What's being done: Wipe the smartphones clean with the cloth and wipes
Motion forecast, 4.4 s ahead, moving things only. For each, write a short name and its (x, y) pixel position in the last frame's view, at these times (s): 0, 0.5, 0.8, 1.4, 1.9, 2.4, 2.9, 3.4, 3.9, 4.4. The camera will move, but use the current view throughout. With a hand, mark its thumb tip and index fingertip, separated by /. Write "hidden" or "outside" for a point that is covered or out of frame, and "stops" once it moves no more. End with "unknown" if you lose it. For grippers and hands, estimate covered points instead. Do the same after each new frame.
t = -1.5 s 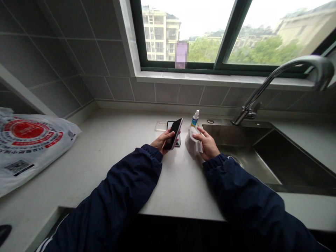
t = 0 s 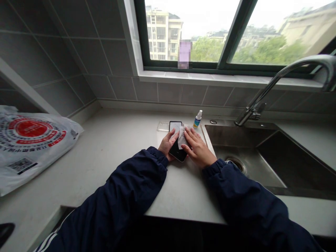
lavender smartphone: (182, 146) (182, 138) (180, 140) (183, 138) (183, 148) (184, 141) (178, 137) (176, 136) (181, 145) (180, 146)
light grey cleaning cloth: (182, 138) (172, 146) (171, 149) (174, 142) (187, 134) (177, 142) (170, 149) (174, 148) (184, 135) (182, 138)
left hand: (175, 129)/(187, 129) (168, 126)/(184, 127) (166, 126)/(184, 127) (168, 126)/(185, 127) (175, 128)/(189, 131) (171, 127)/(186, 127) (161, 125)/(180, 125) (160, 124)/(178, 124) (170, 126)/(187, 126) (173, 128)/(187, 127)
right hand: (182, 146)/(182, 131) (177, 159)/(169, 147) (178, 157)/(171, 155) (177, 152)/(174, 138) (185, 142)/(189, 124) (176, 154)/(175, 135) (176, 160)/(167, 154) (180, 150)/(172, 146) (180, 147)/(186, 127) (178, 151)/(181, 130)

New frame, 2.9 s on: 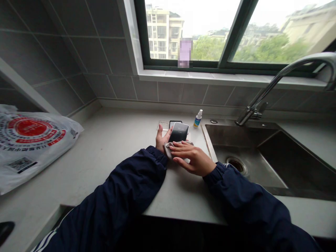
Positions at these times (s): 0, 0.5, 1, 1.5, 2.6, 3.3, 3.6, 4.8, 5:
lavender smartphone: (178, 137) (176, 136) (181, 144) (180, 146) (177, 136) (180, 144) (182, 147) (178, 136) (178, 135)
light grey cleaning cloth: (170, 148) (174, 147) (184, 135) (182, 138) (170, 147) (184, 137) (187, 136) (170, 149) (171, 147)
left hand: (161, 125)/(180, 125) (160, 124)/(178, 124) (170, 126)/(187, 126) (172, 127)/(187, 127) (156, 125)/(177, 124) (168, 126)/(186, 126) (172, 127)/(187, 128) (159, 124)/(180, 125) (159, 124)/(179, 124)
right hand: (175, 160)/(167, 154) (179, 150)/(172, 146) (180, 146)/(186, 127) (177, 151)/(181, 130) (174, 162)/(165, 152) (181, 145)/(184, 128) (184, 142)/(188, 125) (174, 163)/(167, 154) (175, 159)/(167, 153)

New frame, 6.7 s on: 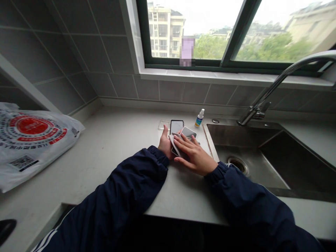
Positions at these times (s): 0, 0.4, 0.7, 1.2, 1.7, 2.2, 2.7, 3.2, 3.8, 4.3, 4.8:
lavender smartphone: (184, 139) (180, 136) (178, 134) (180, 132) (186, 138) (185, 147) (181, 141) (179, 137) (181, 140) (182, 141) (176, 134)
light grey cleaning cloth: (174, 145) (169, 145) (173, 145) (174, 141) (179, 139) (187, 137) (187, 137) (179, 138) (189, 137) (192, 132) (180, 137)
left hand: (166, 125)/(188, 127) (161, 124)/(183, 127) (159, 124)/(182, 123) (163, 123)/(180, 121) (171, 128)/(190, 128) (177, 129)/(190, 130) (171, 126)/(186, 126) (166, 125)/(181, 123) (172, 126)/(185, 126) (171, 126)/(187, 126) (164, 125)/(178, 123)
right hand: (176, 159)/(171, 140) (178, 159)/(169, 147) (181, 150)/(172, 147) (177, 158)/(172, 139) (182, 147)/(178, 132) (191, 138)/(191, 124) (191, 138)/(190, 127) (182, 148)/(177, 143) (189, 139)/(188, 127) (190, 138)/(193, 125) (181, 148)/(177, 134)

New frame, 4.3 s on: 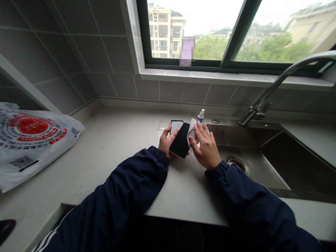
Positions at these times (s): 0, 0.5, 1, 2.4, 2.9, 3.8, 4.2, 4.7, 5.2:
lavender smartphone: (182, 141) (176, 134) (173, 130) (182, 138) (181, 133) (176, 127) (183, 132) (184, 135) (180, 137)
light grey cleaning cloth: (192, 132) (180, 137) (178, 138) (186, 131) (180, 134) (184, 131) (186, 132) (189, 151) (188, 155)
left hand: (171, 126)/(187, 126) (164, 125)/(178, 123) (164, 123)/(178, 122) (177, 134)/(187, 134) (174, 129)/(184, 131) (176, 126)/(180, 127) (184, 133)/(181, 128) (189, 140)/(188, 132) (178, 135)/(187, 131)
right hand: (190, 138)/(193, 125) (181, 148)/(177, 134) (176, 157)/(178, 132) (188, 140)/(183, 131) (191, 145)/(181, 138) (187, 145)/(184, 135) (187, 143)/(184, 130) (193, 135)/(193, 133) (190, 136)/(189, 137)

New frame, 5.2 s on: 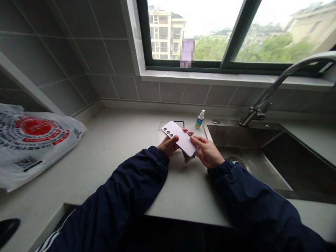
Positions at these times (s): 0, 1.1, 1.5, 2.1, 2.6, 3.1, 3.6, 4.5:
lavender smartphone: (180, 138) (180, 145) (179, 147) (180, 151) (178, 141) (179, 144) (180, 151) (170, 137)
light grey cleaning cloth: (188, 155) (190, 133) (179, 141) (180, 140) (177, 147) (176, 143) (176, 145) (171, 148)
left hand: (178, 136)/(187, 132) (168, 127)/(190, 138) (169, 127)/(189, 130) (174, 129)/(190, 128) (168, 129)/(187, 133) (171, 129)/(188, 130) (181, 127)/(190, 129) (157, 128)/(175, 126)
right hand: (190, 137)/(189, 137) (190, 143)/(188, 142) (184, 150)/(179, 148) (180, 150)/(181, 131) (176, 163)/(169, 147) (179, 151)/(176, 137) (177, 156)/(176, 135) (178, 161)/(170, 152)

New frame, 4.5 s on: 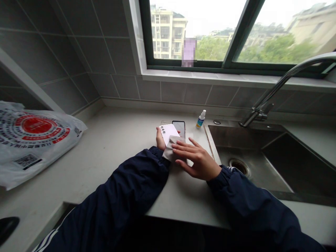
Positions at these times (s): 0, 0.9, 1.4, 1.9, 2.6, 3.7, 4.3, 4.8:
lavender smartphone: (171, 137) (180, 149) (181, 155) (180, 155) (180, 152) (173, 137) (180, 146) (171, 137)
light grey cleaning cloth: (172, 148) (179, 145) (180, 144) (179, 143) (177, 143) (174, 145) (181, 141) (173, 147)
left hand: (158, 128)/(176, 126) (175, 130)/(191, 134) (181, 133)/(192, 132) (182, 134)/(194, 135) (177, 131)/(193, 134) (161, 127)/(181, 128) (172, 127)/(189, 129) (158, 126)/(176, 128)
right hand: (179, 161)/(171, 152) (177, 156)/(176, 135) (179, 152)/(180, 132) (178, 155)/(181, 132) (176, 157)/(178, 134) (181, 155)/(172, 145) (177, 155)/(178, 133) (180, 155)/(174, 146)

